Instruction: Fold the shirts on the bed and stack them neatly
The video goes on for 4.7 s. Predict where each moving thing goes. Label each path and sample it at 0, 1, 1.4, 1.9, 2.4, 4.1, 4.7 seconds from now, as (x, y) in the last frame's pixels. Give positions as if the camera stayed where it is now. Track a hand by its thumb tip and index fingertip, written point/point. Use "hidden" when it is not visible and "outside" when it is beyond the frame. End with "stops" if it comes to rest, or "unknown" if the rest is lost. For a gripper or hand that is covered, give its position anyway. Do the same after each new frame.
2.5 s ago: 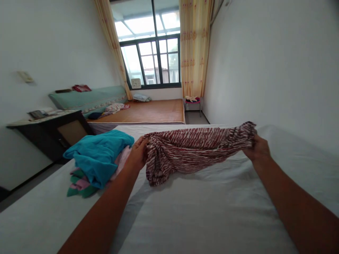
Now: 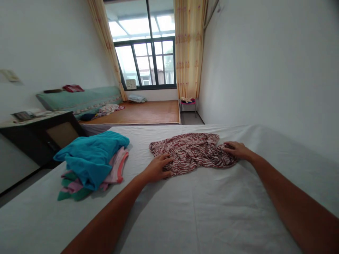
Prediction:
maroon and white patterned shirt: (192, 152) (193, 167) (192, 167) (195, 167) (209, 185) (198, 182) (189, 171)
left hand: (172, 169)/(174, 159) (155, 175)/(158, 172) (157, 187)/(159, 184) (155, 186)/(155, 184) outside/(171, 224) (156, 159)/(161, 159) (148, 139)/(149, 140)
right hand: (223, 149)/(223, 146) (256, 141)/(256, 144) (242, 154)/(238, 152) (245, 152)/(243, 151) (306, 174)/(299, 170) (214, 132)/(212, 131) (195, 117)/(198, 118)

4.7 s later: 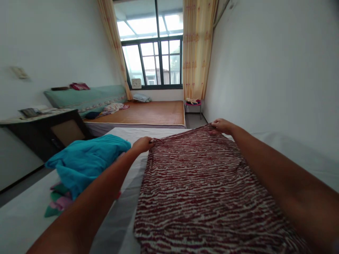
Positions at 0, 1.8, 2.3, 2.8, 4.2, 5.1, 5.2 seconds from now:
maroon and white patterned shirt: (199, 187) (209, 195) (203, 188) (204, 183) (201, 165) (199, 171) (199, 171)
left hand: (152, 145)/(152, 147) outside unknown
right hand: (206, 123)/(209, 124) outside outside (326, 207)/(306, 201) (280, 198)/(265, 189) (252, 175)/(247, 167) (247, 175)/(240, 167)

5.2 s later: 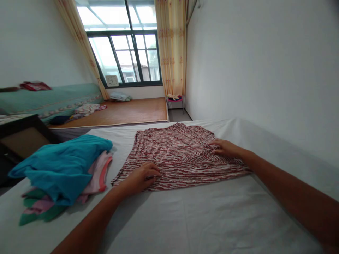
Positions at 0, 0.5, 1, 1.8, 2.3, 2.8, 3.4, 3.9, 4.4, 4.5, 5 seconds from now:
maroon and white patterned shirt: (179, 157) (179, 157) (179, 157) (179, 157) (179, 157) (175, 158) (175, 156) (183, 160) (175, 164) (175, 163) (180, 161)
left hand: (157, 179)/(163, 178) (158, 178)/(167, 179) (136, 162)/(139, 161) (144, 166)/(143, 158) (139, 137)/(137, 139) (136, 133)/(135, 133) (148, 130)/(150, 128) (144, 166)/(154, 165) (141, 168)/(150, 166) (141, 166)/(150, 164) (133, 140)/(138, 141)
right hand: (213, 152)/(208, 147) (208, 144)/(205, 143) (201, 152)/(200, 153) (206, 153)/(202, 146) (210, 150)/(206, 144) (209, 150)/(206, 144) (209, 148)/(206, 143) (206, 137)/(203, 136) (184, 131)/(183, 128) (186, 129)/(185, 128) (220, 138)/(220, 139)

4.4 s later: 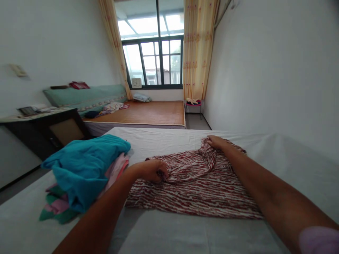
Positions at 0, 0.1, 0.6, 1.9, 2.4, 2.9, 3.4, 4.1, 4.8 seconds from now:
maroon and white patterned shirt: (196, 181) (196, 181) (207, 184) (202, 181) (200, 177) (204, 179) (205, 178) (202, 177) (202, 177)
left hand: (158, 181)/(168, 180) (158, 178)/(168, 177) (153, 146)/(158, 147) (164, 151)/(160, 152) (155, 145)/(155, 144) (213, 181)/(217, 182) unknown
right hand: (208, 141)/(206, 138) (210, 139)/(209, 139) (267, 163)/(265, 164) (241, 154)/(238, 151) (241, 145)/(237, 141) (253, 184)/(235, 174) (245, 162)/(237, 162) (239, 170)/(239, 170) (232, 171)/(228, 162)

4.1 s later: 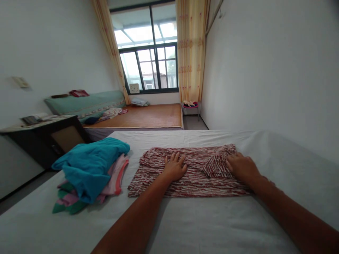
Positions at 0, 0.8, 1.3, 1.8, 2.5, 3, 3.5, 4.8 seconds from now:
maroon and white patterned shirt: (193, 171) (193, 171) (193, 171) (193, 171) (193, 171) (195, 171) (197, 171) (209, 172)
left hand: (186, 166)/(185, 157) (158, 154)/(153, 150) (154, 159)/(153, 153) (152, 161)/(152, 154) (141, 157)/(140, 153) (149, 160)/(146, 160) (155, 152)/(155, 156) (189, 177)/(195, 176)
right hand: (225, 163)/(226, 163) (220, 165)/(218, 157) (220, 165)/(217, 157) (208, 155)/(205, 152) (220, 164)/(218, 157) (221, 164)/(219, 157) (222, 164)/(218, 157) (194, 150)/(196, 152)

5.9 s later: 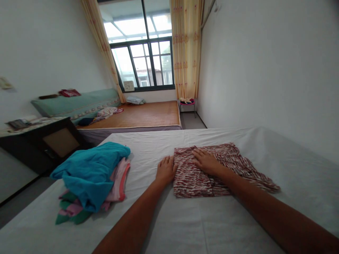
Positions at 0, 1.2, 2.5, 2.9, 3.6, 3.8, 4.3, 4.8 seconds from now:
maroon and white patterned shirt: (211, 171) (198, 169) (209, 169) (217, 167) (230, 166) (226, 166) (224, 167) (222, 168)
left hand: (176, 164)/(174, 156) (166, 163)/(164, 153) (177, 183)/(190, 169) (199, 173)/(210, 165) (232, 181)/(235, 172) (235, 208)/(234, 184) (234, 209)/(235, 190) (231, 207)/(236, 191)
right hand: (194, 162)/(192, 153) (216, 151)/(211, 148) (178, 155)/(179, 154) (206, 142)/(203, 142) (220, 139)/(216, 139) (208, 158)/(203, 151) (227, 158)/(226, 150) (225, 166)/(226, 167)

